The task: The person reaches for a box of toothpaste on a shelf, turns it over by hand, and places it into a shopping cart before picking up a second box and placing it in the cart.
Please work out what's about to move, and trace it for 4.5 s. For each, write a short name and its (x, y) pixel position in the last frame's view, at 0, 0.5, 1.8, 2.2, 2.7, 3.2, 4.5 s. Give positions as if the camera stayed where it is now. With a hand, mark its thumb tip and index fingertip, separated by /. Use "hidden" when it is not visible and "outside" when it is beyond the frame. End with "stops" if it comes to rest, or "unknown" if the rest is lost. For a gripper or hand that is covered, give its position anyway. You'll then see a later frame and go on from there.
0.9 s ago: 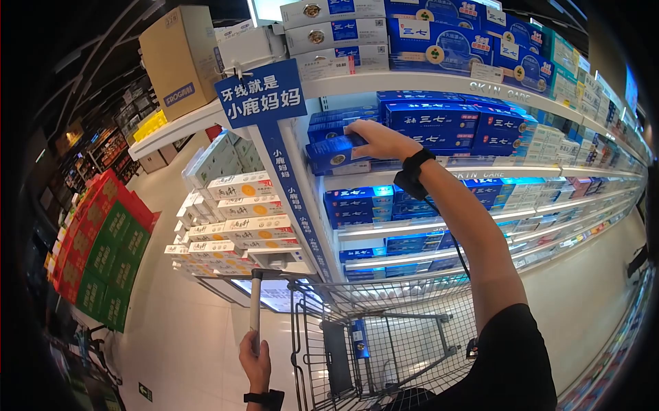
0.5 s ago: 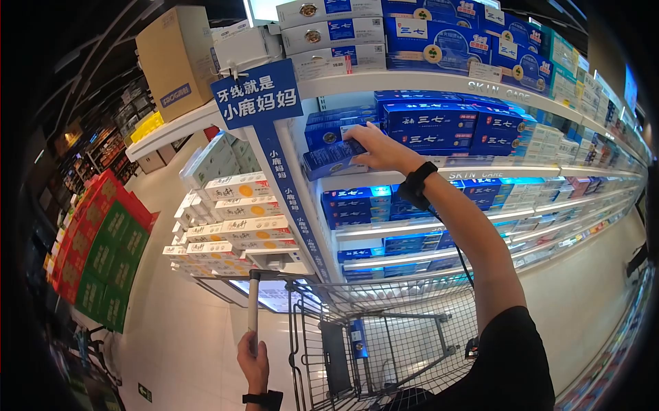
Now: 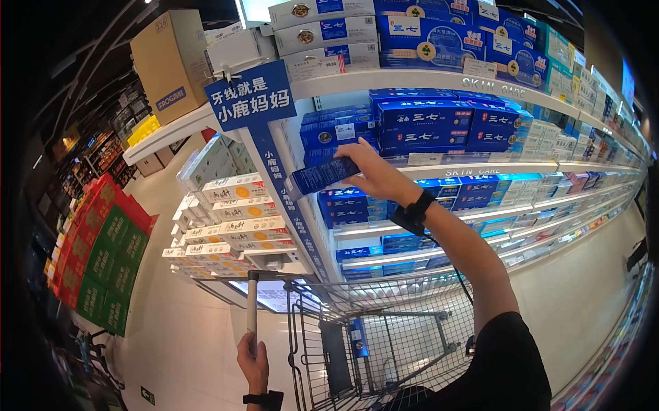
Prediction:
small blue toothpaste box: (325, 175) (381, 294) (479, 328) (481, 326) (475, 329) (477, 332) (472, 334)
left hand: (261, 345)/(252, 334) (268, 332)/(251, 315) (382, 131)/(369, 127) (384, 132)/(372, 128) (387, 135)/(378, 127) (359, 123)/(362, 109) (362, 117)/(366, 108)
right hand: (346, 181)/(337, 158) (396, 305)/(394, 280) (489, 336)/(490, 323) (490, 334)/(491, 322) (485, 336)/(486, 324) (486, 340)/(488, 326) (479, 344)/(483, 331)

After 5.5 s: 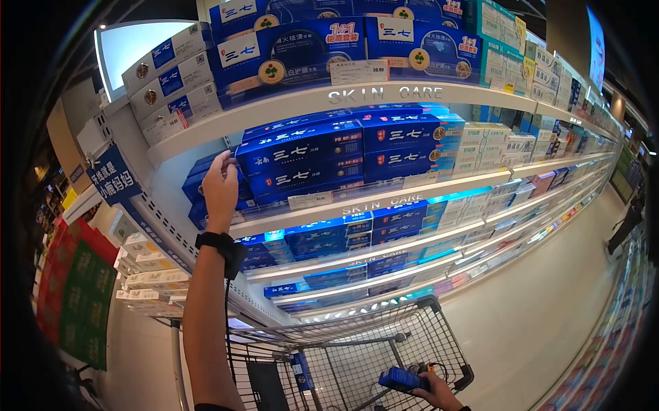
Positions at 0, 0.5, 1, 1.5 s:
small blue toothpaste box: (405, 381) (405, 378) (351, 383) (314, 398)
left hand: (232, 165)/(229, 151) (240, 187)/(234, 177) (202, 351)/(196, 334) (192, 397)/(183, 380)
right hand: (413, 393)/(419, 378) (414, 389)/(421, 373) (357, 385)/(359, 378) (316, 397)/(321, 397)

